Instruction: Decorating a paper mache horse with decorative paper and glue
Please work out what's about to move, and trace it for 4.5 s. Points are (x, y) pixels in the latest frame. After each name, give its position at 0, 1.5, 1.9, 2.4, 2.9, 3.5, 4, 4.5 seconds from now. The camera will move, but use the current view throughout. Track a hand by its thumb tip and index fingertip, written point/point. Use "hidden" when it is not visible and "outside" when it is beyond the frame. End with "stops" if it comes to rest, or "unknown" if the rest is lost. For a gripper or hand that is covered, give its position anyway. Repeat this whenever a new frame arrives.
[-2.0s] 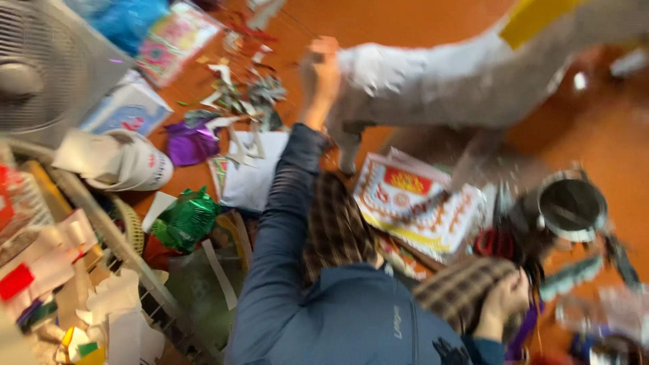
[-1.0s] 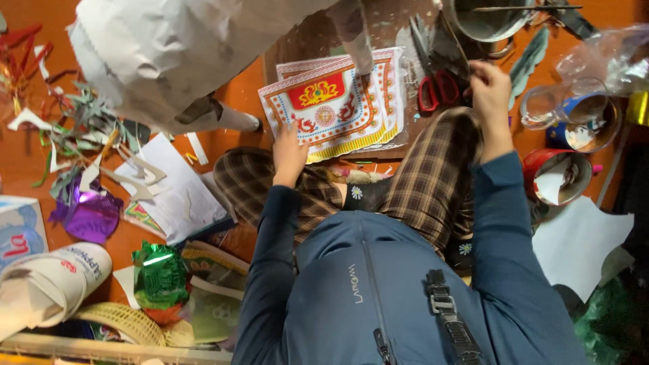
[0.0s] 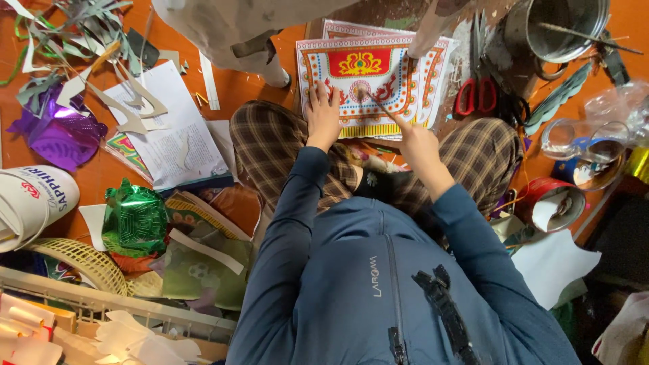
wooden glue stick: (384, 109) (498, 108) (504, 112) (507, 105) (510, 98) (544, 36) hidden hidden
long white paper strip: (209, 81) (209, 81) (186, 64) (194, 75) (201, 86) (162, 91) (489, 57) outside
left hand: (339, 125)/(334, 87) (221, 129)/(223, 125) (192, 76)/(190, 65) (189, 60)/(192, 62) (183, 69)/(183, 66) (133, 38)/(131, 31) outside unknown
right hand: (405, 137)/(393, 115) (486, 140)/(487, 138) (489, 143)/(489, 141) unknown

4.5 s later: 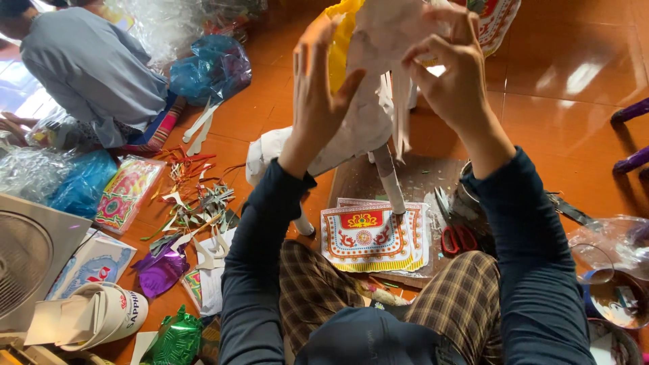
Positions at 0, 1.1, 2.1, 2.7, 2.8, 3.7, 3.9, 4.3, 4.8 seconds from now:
grey-green paper cutout: (543, 261) (543, 261) (543, 261) (543, 261) (543, 261) (543, 261) (541, 255) (538, 240) (527, 244)
long white paper strip: (402, 112) (401, 87) (418, 128) stops
left hand: (368, 70)/(333, 28) (397, 29)/outside unknown
right hand: (399, 59)/(413, 65) (406, 24)/(413, 15) (473, 122)/(483, 108) (511, 283)/(508, 283) (518, 287)/(513, 293) (528, 284)/(527, 289) (520, 277)/(530, 291) (524, 264)/(528, 268) (532, 257)/(536, 260)

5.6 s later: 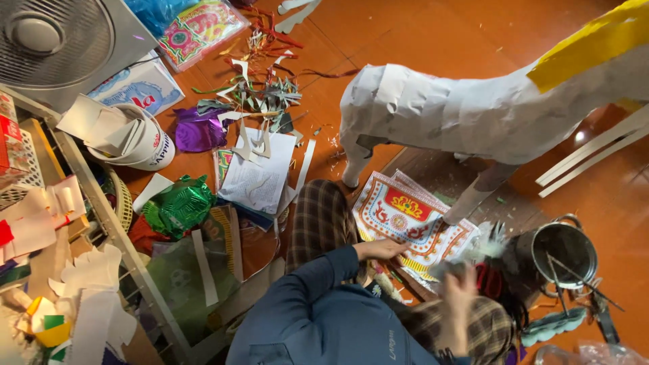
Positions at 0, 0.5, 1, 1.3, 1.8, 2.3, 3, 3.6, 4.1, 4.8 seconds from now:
red and white patterned saddle paper: (400, 218) (400, 218) (400, 218) (400, 218) (400, 218) (400, 218) (400, 218) (400, 218) (412, 221) (425, 209)
grey-green paper cutout: (479, 253) (387, 242) (410, 231) (420, 221) (418, 224) (414, 228) (419, 140) stops
left hand: (406, 241)/(407, 258) (393, 234)/(390, 229) (394, 229)/(394, 223) (397, 217)/(402, 210) (398, 246)/(408, 222) (399, 234)/(408, 223) (375, 211)/(376, 206) (387, 203)/(386, 194) (385, 191)/(386, 186) (391, 168)/(400, 176)
right hand: (448, 274)/(459, 261) (381, 270)/(385, 261) (379, 267)/(383, 258) (384, 256)/(388, 253) (389, 258)/(396, 253) (366, 277)/(374, 259) (408, 245)/(420, 229) (389, 230)/(389, 226) (393, 222)/(398, 228) (393, 231)/(385, 220)

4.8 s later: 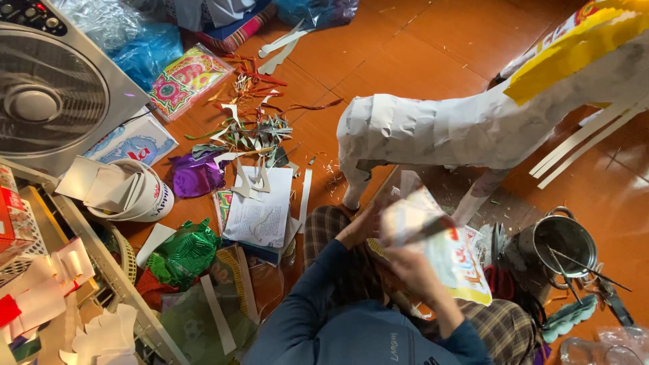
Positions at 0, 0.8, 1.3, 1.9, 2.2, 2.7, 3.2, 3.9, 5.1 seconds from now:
red and white patterned saddle paper: (421, 231) (374, 226) (396, 180) (409, 154) (411, 152) (413, 158) (408, 151) stops
left hand: (381, 196)/(389, 200) (344, 194)/(350, 191) (336, 155)/(338, 160) (350, 137)/(341, 143) (353, 134)/(340, 132) (431, 129)/(418, 101) (433, 123)/(424, 99) (428, 120)/(421, 99) (355, 144)/(339, 100)
right hand: (394, 258)/(384, 248) (424, 243)/(412, 228) (471, 182)/(468, 180) (481, 153)/(481, 153) (481, 150)/(482, 152) (481, 155)/(481, 155) (467, 159)/(541, 133) (471, 147)/(532, 113) (409, 154)/(407, 141)

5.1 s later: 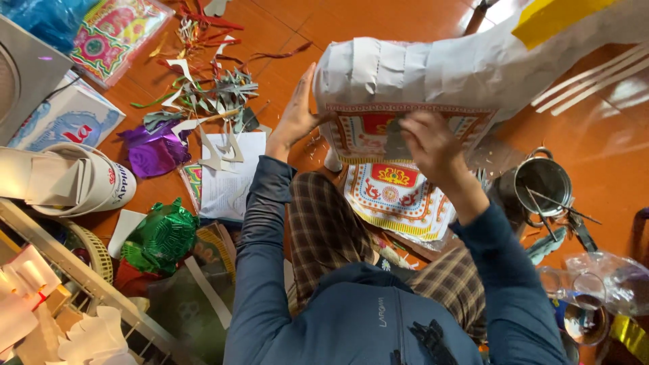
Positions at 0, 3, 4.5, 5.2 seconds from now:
wooden glue stick: (540, 214) (497, 150) (484, 176) (383, 166)
fringed white paper tail: hidden (254, 187) (317, 157) (347, 144)
left hand: (339, 119)/(316, 65) (249, 192)/(249, 185) (314, 156)/(320, 145) (339, 128)/(345, 116)
right hand: (405, 133)/(403, 120) (479, 166)/(488, 160) (481, 189)/(477, 182) (407, 195)/(401, 181)

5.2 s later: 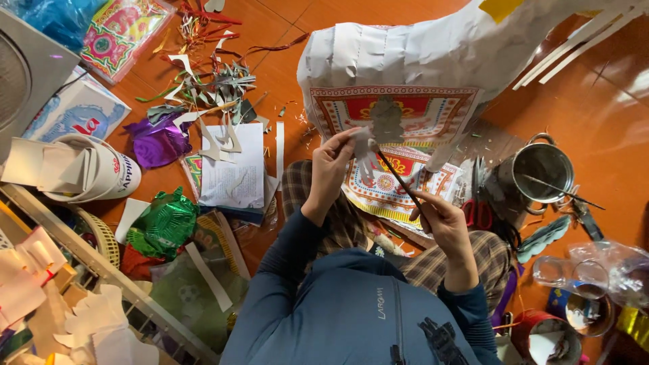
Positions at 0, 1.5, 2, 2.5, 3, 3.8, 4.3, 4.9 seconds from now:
wooden glue stick: (398, 177) (522, 184) stops
fringed white paper tail: (363, 157) (336, 178) (315, 183) (320, 144) (378, 103) (402, 79) (406, 90) (450, 109)
left hand: (354, 141)/(360, 130) (321, 160)/(321, 149) (291, 169)/(289, 160) (312, 115)/(312, 108) (385, 83)/(388, 74) (416, 76)/(421, 59) (402, 77)/(419, 57) (469, 115)/(484, 86)
right hand: (423, 206)/(417, 192) (374, 174)/(379, 170) (330, 162)/(339, 161) (352, 169)/(357, 177) (363, 192)/(371, 180) (377, 205)/(380, 185) (396, 209)/(397, 193) (395, 210)/(392, 192)

